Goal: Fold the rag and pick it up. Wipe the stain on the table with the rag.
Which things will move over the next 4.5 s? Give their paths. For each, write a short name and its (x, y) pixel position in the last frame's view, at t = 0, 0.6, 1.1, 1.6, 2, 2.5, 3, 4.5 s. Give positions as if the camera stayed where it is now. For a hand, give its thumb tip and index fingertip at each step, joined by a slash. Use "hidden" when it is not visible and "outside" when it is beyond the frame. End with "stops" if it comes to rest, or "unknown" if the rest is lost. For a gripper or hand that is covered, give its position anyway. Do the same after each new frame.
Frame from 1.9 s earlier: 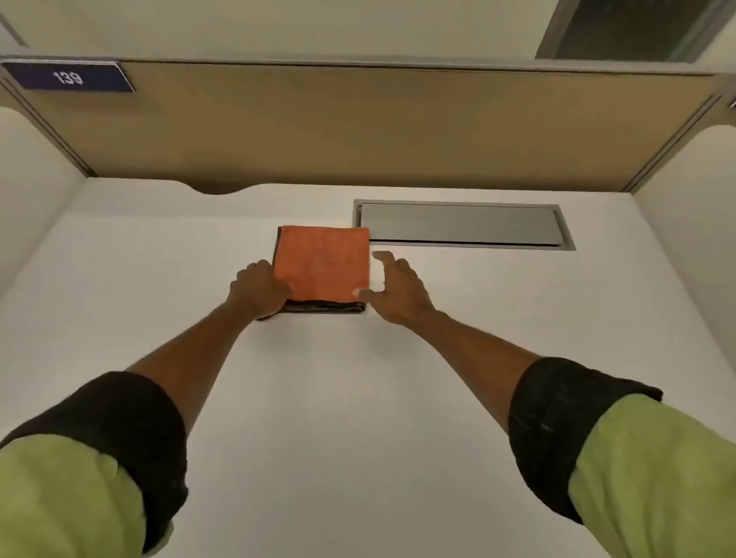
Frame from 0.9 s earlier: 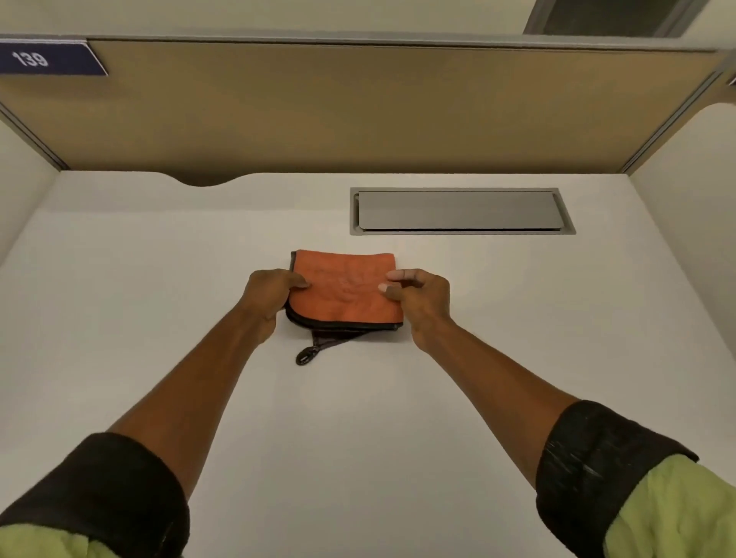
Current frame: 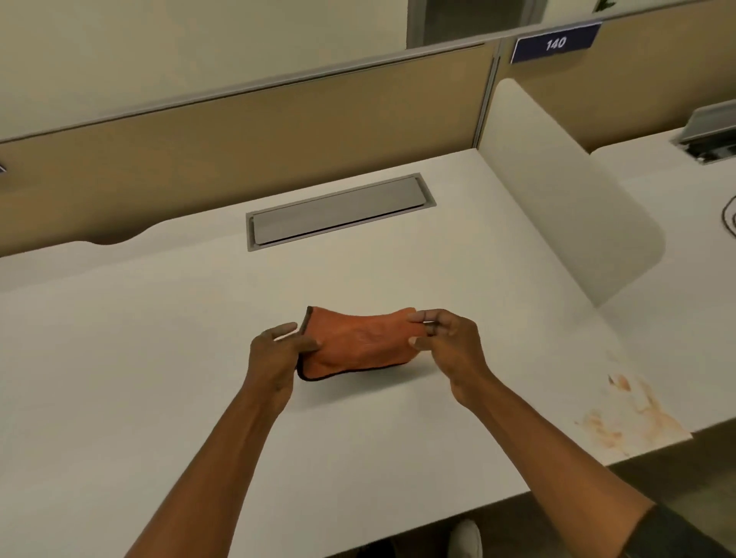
orange rag with black trim: (361, 343) (460, 400) (535, 373) (503, 427) (524, 407) (568, 388) (592, 385) (611, 377)
left hand: (319, 348)/(304, 331) (407, 378)/(422, 353) (450, 369)/(474, 352) (417, 423)/(430, 396) (457, 432)/(429, 394) (465, 433)/(431, 395) stops
right hand: (410, 347)/(408, 322) (509, 417)/(518, 400) (584, 420)/(591, 374) (502, 483)/(492, 432) (498, 410)/(497, 367) (538, 390)/(553, 347) (550, 382)/(586, 345) (562, 376)/(603, 336)

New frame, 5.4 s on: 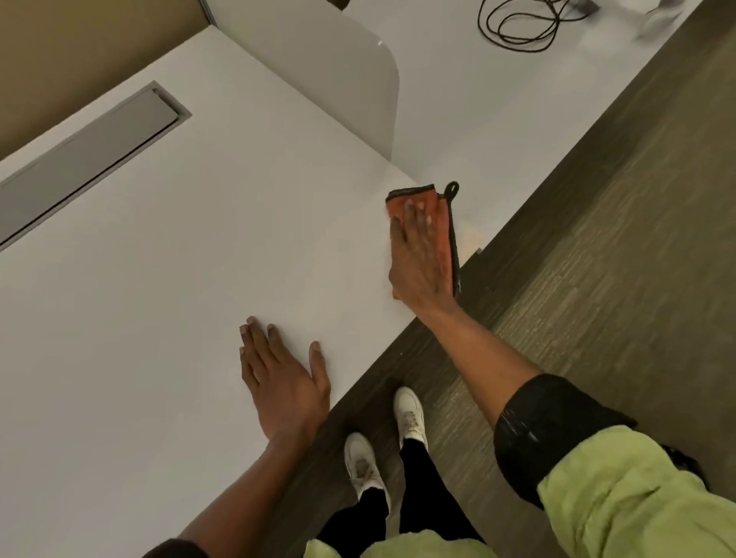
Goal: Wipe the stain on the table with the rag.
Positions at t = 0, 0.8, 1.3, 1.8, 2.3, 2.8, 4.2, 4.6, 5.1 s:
orange rag with black trim: (425, 243) (431, 253) (446, 250) (437, 252) (433, 251) (445, 248) (416, 255) (441, 239) (452, 241)
right hand: (398, 262)/(403, 211) (410, 266)/(410, 215) (429, 263)/(420, 217) (427, 259)/(409, 221) (423, 261)/(404, 219) (433, 256)/(415, 218) (391, 269)/(387, 222) (420, 247)/(425, 199) (433, 252)/(431, 204)

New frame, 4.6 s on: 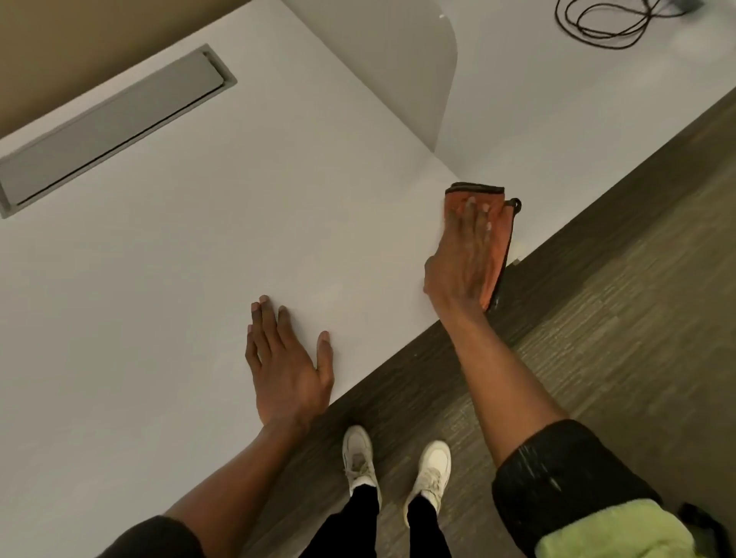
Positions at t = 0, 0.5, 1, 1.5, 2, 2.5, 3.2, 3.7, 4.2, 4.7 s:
orange rag with black trim: (475, 244) (487, 248) (472, 246) (420, 271) (404, 290) (441, 284) (471, 277) (446, 290) (454, 275) (480, 247)
right hand: (450, 250)/(464, 198) (464, 257)/(470, 205) (445, 259)/(452, 203) (411, 287)/(386, 236) (390, 303)/(372, 254) (425, 292)/(423, 239) (455, 286)/(459, 233) (424, 305)/(431, 249) (424, 290)/(440, 235) (442, 261)/(462, 205)

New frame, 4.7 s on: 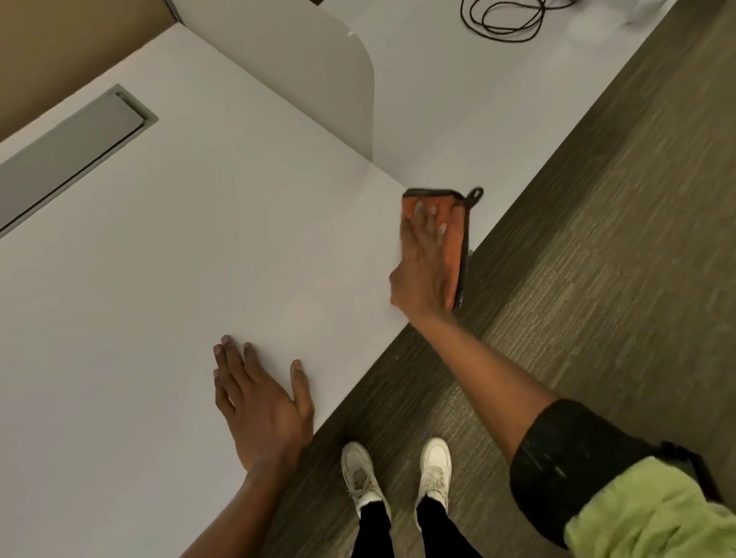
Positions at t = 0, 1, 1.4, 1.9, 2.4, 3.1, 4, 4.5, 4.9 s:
orange rag with black trim: (434, 249) (375, 240) (376, 253) (400, 224) (350, 319) (350, 323) (396, 354) (397, 358) (419, 325)
left hand: (291, 361)/(240, 346) (290, 361)/(241, 346) (289, 361)/(240, 345) (288, 362)/(239, 345) (284, 365)/(239, 348) (283, 364)/(238, 345) (284, 364)/(242, 345) (326, 335)/(311, 311) (373, 298)/(344, 271)
right hand: (400, 268)/(409, 211) (366, 258)/(335, 207) (357, 271)/(344, 219) (379, 230)/(382, 183) (349, 341)/(306, 300) (348, 342)/(307, 304) (374, 380)/(399, 339) (380, 374)/(414, 339) (405, 332)/(444, 305)

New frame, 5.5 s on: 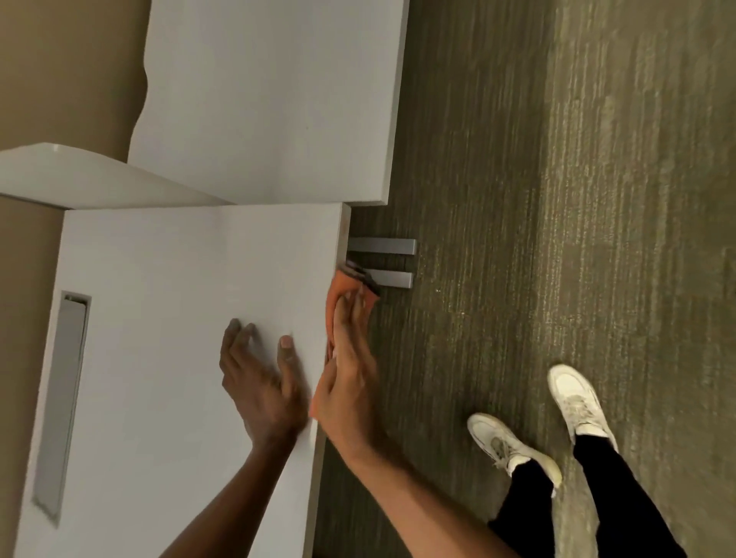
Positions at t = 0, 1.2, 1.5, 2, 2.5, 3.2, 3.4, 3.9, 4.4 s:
orange rag with black trim: (344, 328) (358, 274) (359, 307) (362, 271) (359, 230) (344, 250) (331, 311) (357, 271) (376, 218)
left hand: (283, 340)/(252, 325) (282, 344)/(253, 328) (284, 343)/(254, 326) (284, 343)/(253, 326) (283, 343)/(253, 328) (282, 342)/(252, 327) (284, 344)/(252, 328) (280, 334)/(252, 327) (267, 218)/(246, 256)
right hand: (330, 352)/(350, 299) (338, 300)/(357, 242) (341, 336)/(349, 288) (338, 306)/(350, 246) (350, 252)/(332, 196) (344, 276)/(350, 214) (336, 334)/(335, 274) (360, 273)/(356, 222) (382, 222)/(355, 183)

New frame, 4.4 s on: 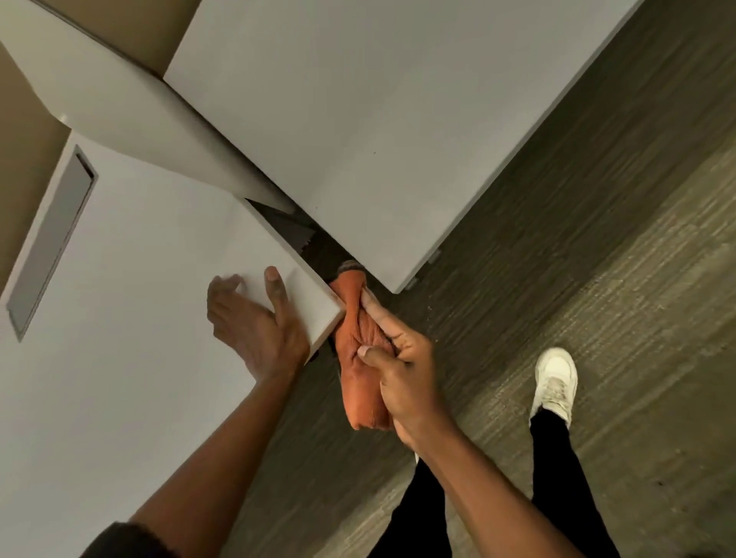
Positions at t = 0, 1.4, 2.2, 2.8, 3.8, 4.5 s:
orange rag with black trim: (361, 345) (380, 306) (348, 298) (333, 294) (335, 296) (312, 279)
left hand: (267, 272)/(237, 279) (275, 276)/(239, 278) (265, 287)/(239, 280) stops
right hand: (364, 352)/(366, 293) (391, 308)/(383, 258) (337, 331)/(297, 279) (342, 300)/(306, 253) (349, 333)/(309, 280) (339, 327)/(290, 272)

